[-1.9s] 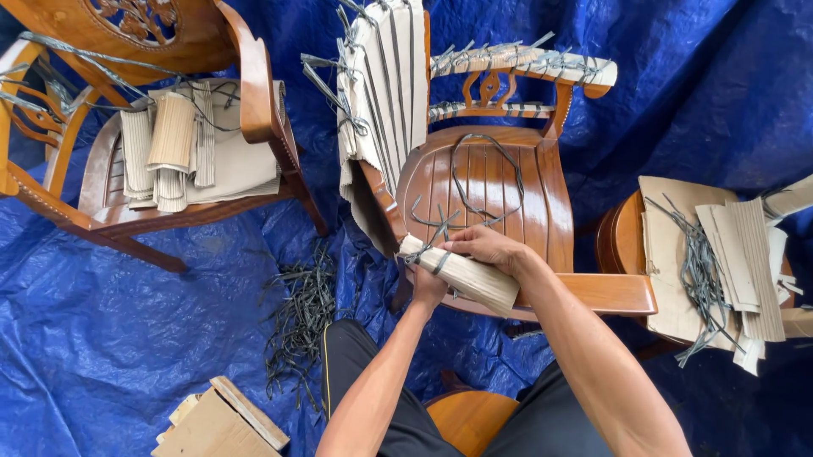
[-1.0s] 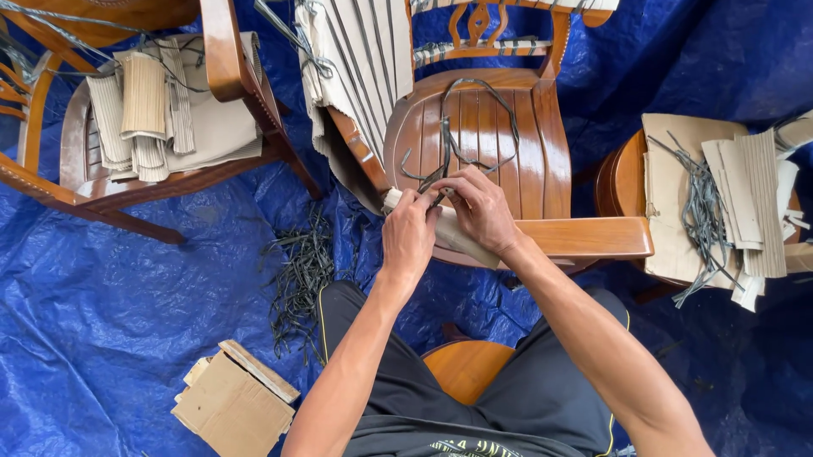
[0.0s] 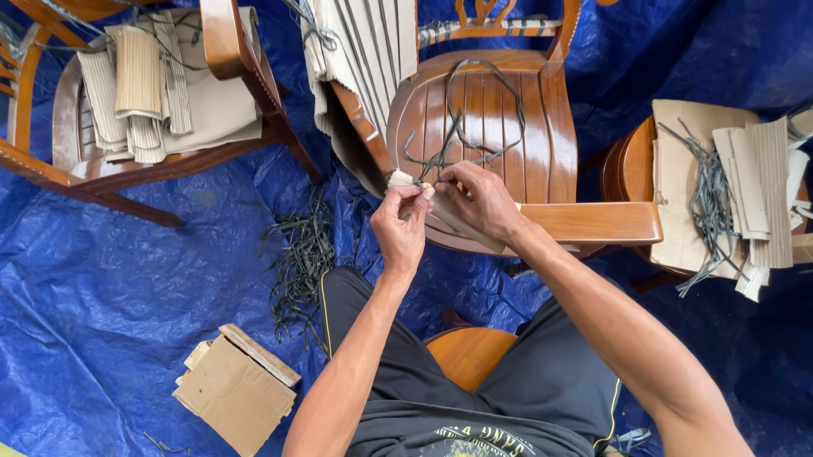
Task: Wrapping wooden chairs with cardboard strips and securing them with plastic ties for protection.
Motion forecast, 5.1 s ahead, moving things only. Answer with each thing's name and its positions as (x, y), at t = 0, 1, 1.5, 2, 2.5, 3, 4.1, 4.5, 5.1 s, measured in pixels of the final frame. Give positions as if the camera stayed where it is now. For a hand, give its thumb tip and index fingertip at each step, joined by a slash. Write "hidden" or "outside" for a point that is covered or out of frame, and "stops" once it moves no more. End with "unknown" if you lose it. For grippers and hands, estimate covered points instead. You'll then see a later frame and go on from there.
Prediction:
corrugated cardboard sleeve: (448, 216) (462, 204) (457, 216) (453, 219) (453, 221) (446, 218) stops
dark grey plastic tie: (428, 182) (426, 166) (420, 197) (417, 202) (420, 201) (426, 201) stops
left hand: (427, 191)/(422, 190) (428, 162)/(422, 160) (410, 192)/(404, 200) (426, 207)/(420, 197) (421, 204)/(417, 197) (428, 212)/(420, 216) (418, 226)/(417, 225) (398, 215)/(409, 226) (411, 207)/(422, 220)
right hand: (442, 190)/(444, 184) (427, 194)/(429, 191) (430, 189)/(434, 201) (429, 198)/(432, 203) (429, 204)/(433, 205) (431, 203)/(434, 199) (443, 169)/(439, 182) (448, 167)/(445, 181) (441, 186)/(441, 184)

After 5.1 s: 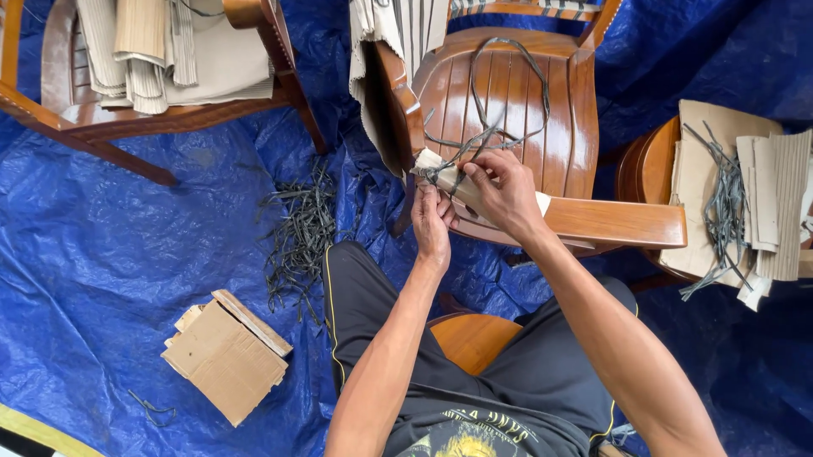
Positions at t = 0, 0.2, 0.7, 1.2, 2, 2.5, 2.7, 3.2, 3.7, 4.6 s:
left hand: (430, 186)/(440, 200) (433, 188)/(443, 203) (426, 193)/(434, 208) (427, 196)/(432, 204) (462, 170)/(442, 176) (444, 190)/(446, 171) (446, 190)/(448, 172) (451, 188)/(436, 172) (444, 176)/(451, 164) (440, 190)/(433, 190)
right hand: (468, 166)/(466, 164) (478, 164)/(480, 168) (468, 163)/(463, 174) (451, 173)/(455, 179) (462, 172)/(462, 183) (455, 177)/(457, 190) (455, 180)/(456, 188) (457, 185)/(456, 178) (456, 180)/(462, 173) (463, 165)/(469, 167)

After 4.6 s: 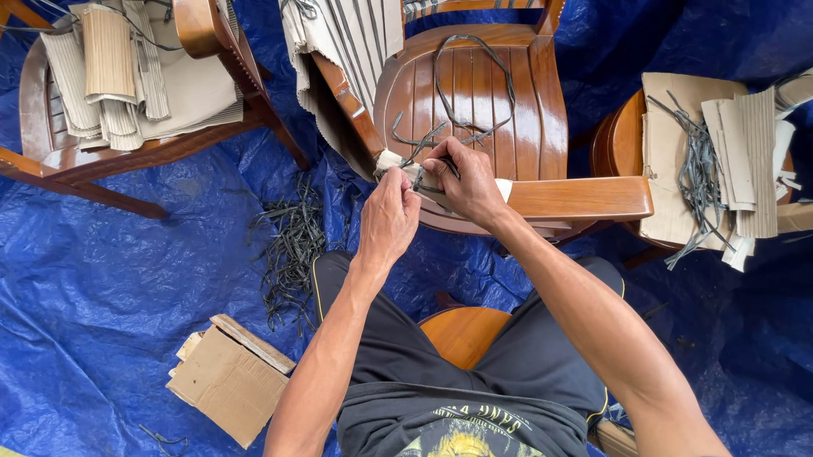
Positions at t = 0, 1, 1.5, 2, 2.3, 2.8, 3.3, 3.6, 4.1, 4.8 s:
dark grey plastic tie: hidden hidden hidden hidden hidden hidden (721, 201) (798, 120) (473, 177) (495, 196)
left hand: (409, 189)/(403, 189) (395, 195)/(393, 193) (390, 222)/(382, 207) (409, 300)/(404, 286) (408, 297)/(402, 287) (419, 292)/(413, 292) (416, 292)/(412, 286) (416, 292)/(412, 284) (463, 216)/(479, 212) (477, 242)/(475, 243)
right hand: (429, 161)/(435, 163) (434, 139)/(436, 143) (462, 117)/(461, 124) (485, 132)/(490, 133) (533, 88)/(533, 92) (773, 205)/(763, 216) (733, 199)/(736, 206) (800, 126)/(795, 136) (475, 221)/(474, 223) (474, 220)/(461, 222)

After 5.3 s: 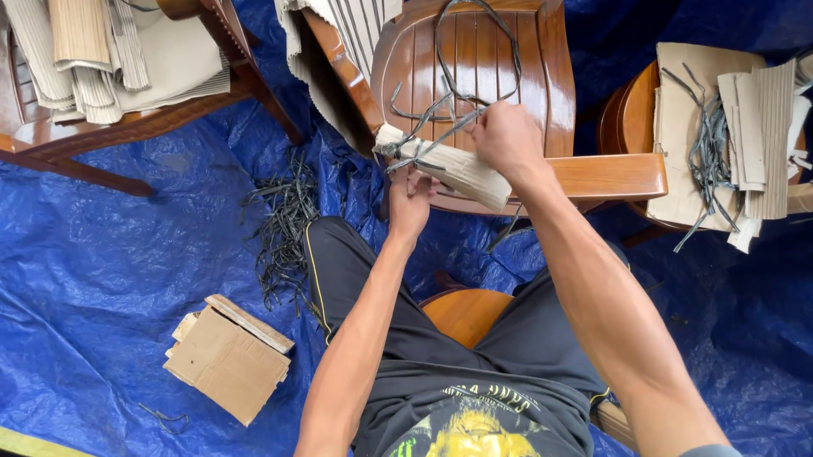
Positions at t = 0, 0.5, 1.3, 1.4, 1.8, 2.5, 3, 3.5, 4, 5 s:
dark grey plastic tie: (489, 165) (484, 165) (429, 183) (430, 178) (428, 171) (431, 193) (423, 182) (419, 181) (424, 185) (436, 182)
left hand: (427, 173)/(427, 162) (432, 175)/(435, 164) (435, 193)/(429, 188) (432, 185)/(427, 180) (426, 184)/(425, 177) (426, 185)/(422, 179) (425, 191)/(422, 181) (424, 183)/(417, 174) (424, 193)/(431, 168) (431, 183)/(438, 183)
right hand: (471, 126)/(482, 133) (442, 149)/(462, 155) (452, 168)/(448, 165) (450, 173)/(439, 168) (439, 178)/(439, 167) (443, 201)/(427, 183) (434, 186)/(429, 174) (426, 192)/(424, 181) (435, 198)/(428, 187) (448, 198)/(441, 182)

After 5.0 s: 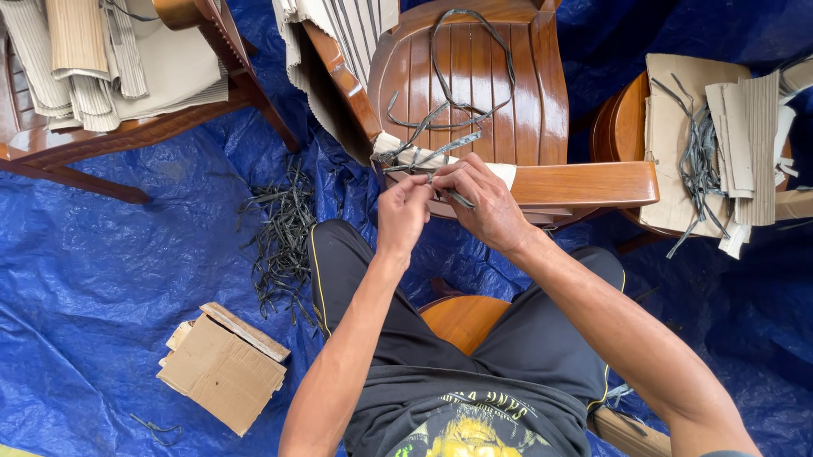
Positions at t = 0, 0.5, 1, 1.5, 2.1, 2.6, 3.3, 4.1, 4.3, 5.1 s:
dark grey plastic tie: (434, 184) (434, 175) (436, 170) (433, 173) (427, 174) (421, 167) (440, 150) (433, 171) (433, 174) (426, 183)
left hand: (429, 185)/(436, 185) (401, 195)/(408, 190) (388, 191)/(397, 204) (395, 189)/(403, 205) (420, 195)/(418, 207) (414, 190)/(415, 206) (443, 145)/(438, 140) (419, 173)/(421, 160) (425, 182)/(429, 164) (425, 181)/(413, 165)
right hand: (446, 199)/(439, 183) (460, 150)/(461, 151) (459, 124)/(459, 146) (452, 147)/(452, 149) (436, 165)/(438, 156) (434, 166)/(433, 161) (430, 176)/(424, 163) (428, 179)/(431, 183) (430, 182)/(430, 187) (430, 183)/(429, 171)

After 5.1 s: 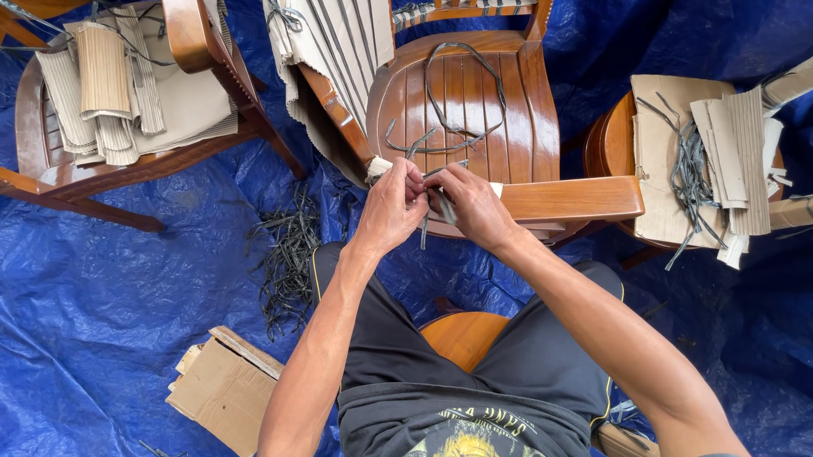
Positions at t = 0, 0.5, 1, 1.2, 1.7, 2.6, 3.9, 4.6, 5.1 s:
dark grey plastic tie: (428, 197) (434, 197) (432, 188) (429, 186) (429, 181) (435, 181) (433, 174) stops
dark grey plastic tie: hidden hidden hidden hidden hidden hidden hidden (696, 200) (765, 112)
left hand: (428, 195)/(416, 180) (423, 185)/(431, 177) (426, 187)/(423, 182) (423, 189)/(416, 185) (417, 198)/(412, 191) (412, 206)/(407, 202) (538, 173)/(540, 155) (549, 164)/(541, 154) (550, 164)/(542, 154)
right hand: (432, 197)/(431, 186) (434, 196)/(437, 184) (439, 196)/(441, 183) (434, 193)/(437, 182) (439, 171)/(448, 171) (453, 153)/(460, 158) (608, 107)/(597, 114) (703, 214)/(722, 207) (778, 133)/(780, 140)

